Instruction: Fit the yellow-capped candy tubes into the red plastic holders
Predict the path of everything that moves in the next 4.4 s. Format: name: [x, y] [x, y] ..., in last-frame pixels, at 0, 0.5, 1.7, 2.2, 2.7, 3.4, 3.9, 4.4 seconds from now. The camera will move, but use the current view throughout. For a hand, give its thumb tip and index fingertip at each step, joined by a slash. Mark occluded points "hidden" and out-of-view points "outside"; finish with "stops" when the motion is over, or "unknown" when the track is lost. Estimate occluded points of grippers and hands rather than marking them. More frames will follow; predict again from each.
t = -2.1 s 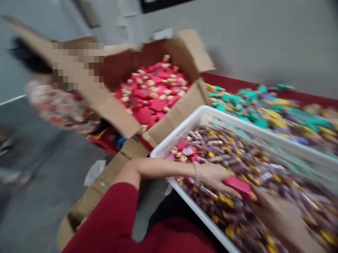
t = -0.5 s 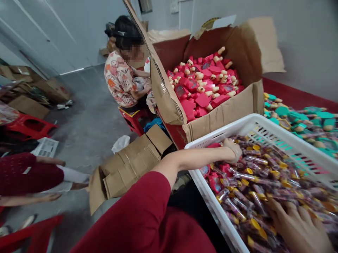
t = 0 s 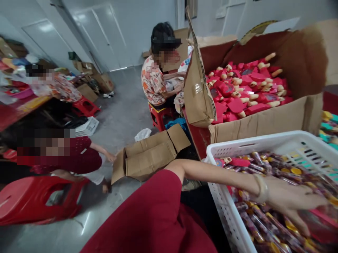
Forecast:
red plastic holder: [320, 225] outside outside outside outside outside [305, 250] [299, 243]
left hand: [312, 232]/[321, 211] outside outside outside outside outside outside/[311, 250] outside/[306, 243]

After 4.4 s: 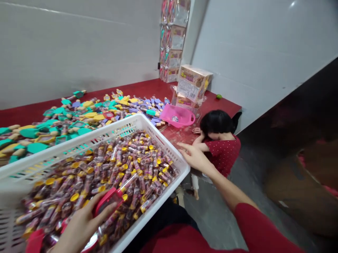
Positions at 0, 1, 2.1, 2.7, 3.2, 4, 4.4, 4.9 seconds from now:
red plastic holder: hidden hidden [32, 241] [92, 199] [97, 217] [101, 198] [101, 197] [89, 198]
yellow-capped candy tube: hidden hidden [114, 153] [114, 182] [116, 197] [119, 185] [118, 183] [112, 176]
left hand: [115, 203]/[110, 192] [115, 202]/[113, 197] [46, 240]/[41, 235] [93, 198]/[93, 200] [103, 202]/[93, 224] [99, 205]/[102, 192] [100, 204]/[100, 192] [99, 200]/[95, 207]
right hand: [183, 146]/[180, 140] [157, 158]/[150, 148] [119, 161]/[114, 164] [114, 189]/[109, 185] [115, 205]/[114, 199] [111, 191]/[121, 194] [111, 190]/[117, 191] [163, 130]/[161, 121]

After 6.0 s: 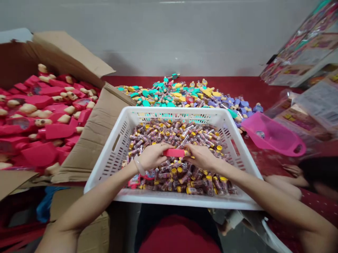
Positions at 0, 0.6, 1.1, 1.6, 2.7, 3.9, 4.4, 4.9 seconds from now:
yellow-capped candy tube: [189, 153] [190, 155] [192, 148] [191, 150] [192, 142] [194, 143] [193, 146] [192, 147]
right hand: [184, 157]/[183, 151] [185, 155]/[185, 155] [191, 148]/[188, 151] [189, 152]/[186, 147] [194, 143]/[192, 140] [196, 140]/[200, 146] [194, 147]/[194, 147] [192, 150]/[190, 145]

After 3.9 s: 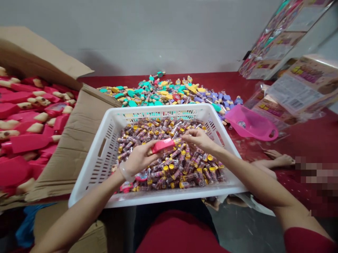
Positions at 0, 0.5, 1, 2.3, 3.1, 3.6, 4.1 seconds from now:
left hand: [163, 154]/[163, 145] [162, 155]/[163, 146] [162, 154]/[162, 150] [157, 151]/[159, 144] [161, 153]/[162, 150] [162, 153]/[160, 149] [154, 150]/[157, 139]
right hand: [182, 136]/[187, 141] [181, 144]/[182, 143] [179, 146]/[178, 141] [178, 140]/[179, 142] [177, 144]/[177, 137] [178, 139]/[179, 144] [179, 138]/[182, 140]

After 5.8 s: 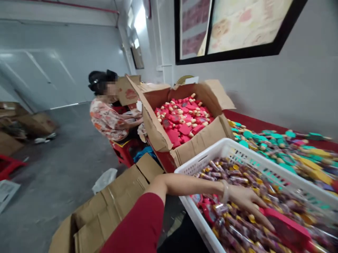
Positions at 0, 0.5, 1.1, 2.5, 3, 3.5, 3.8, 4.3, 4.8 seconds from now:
red plastic holder: [285, 228] [283, 223] [279, 215] [276, 218] [277, 223] [275, 225] [276, 220] [284, 218] [279, 214]
yellow-capped candy tube: [327, 252] [324, 250] outside [321, 251] outside outside outside outside [333, 251]

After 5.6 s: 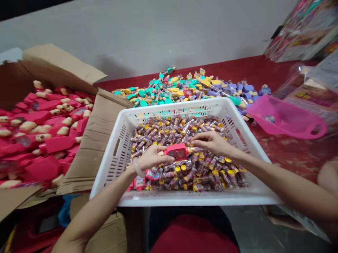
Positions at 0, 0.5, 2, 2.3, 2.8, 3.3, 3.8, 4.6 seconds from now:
red plastic holder: [175, 152] [172, 144] [172, 146] [173, 149] [166, 146] [168, 145] [173, 153] [173, 151]
yellow-capped candy tube: [194, 150] [190, 137] hidden hidden [184, 146] [186, 145] [189, 154] [189, 150]
left hand: [175, 159]/[174, 157] [170, 153]/[172, 146] [169, 151]/[171, 143] [171, 158]/[169, 153] [164, 151]/[167, 147] [160, 147]/[167, 141] [166, 156]/[170, 147] [172, 158]/[171, 158]

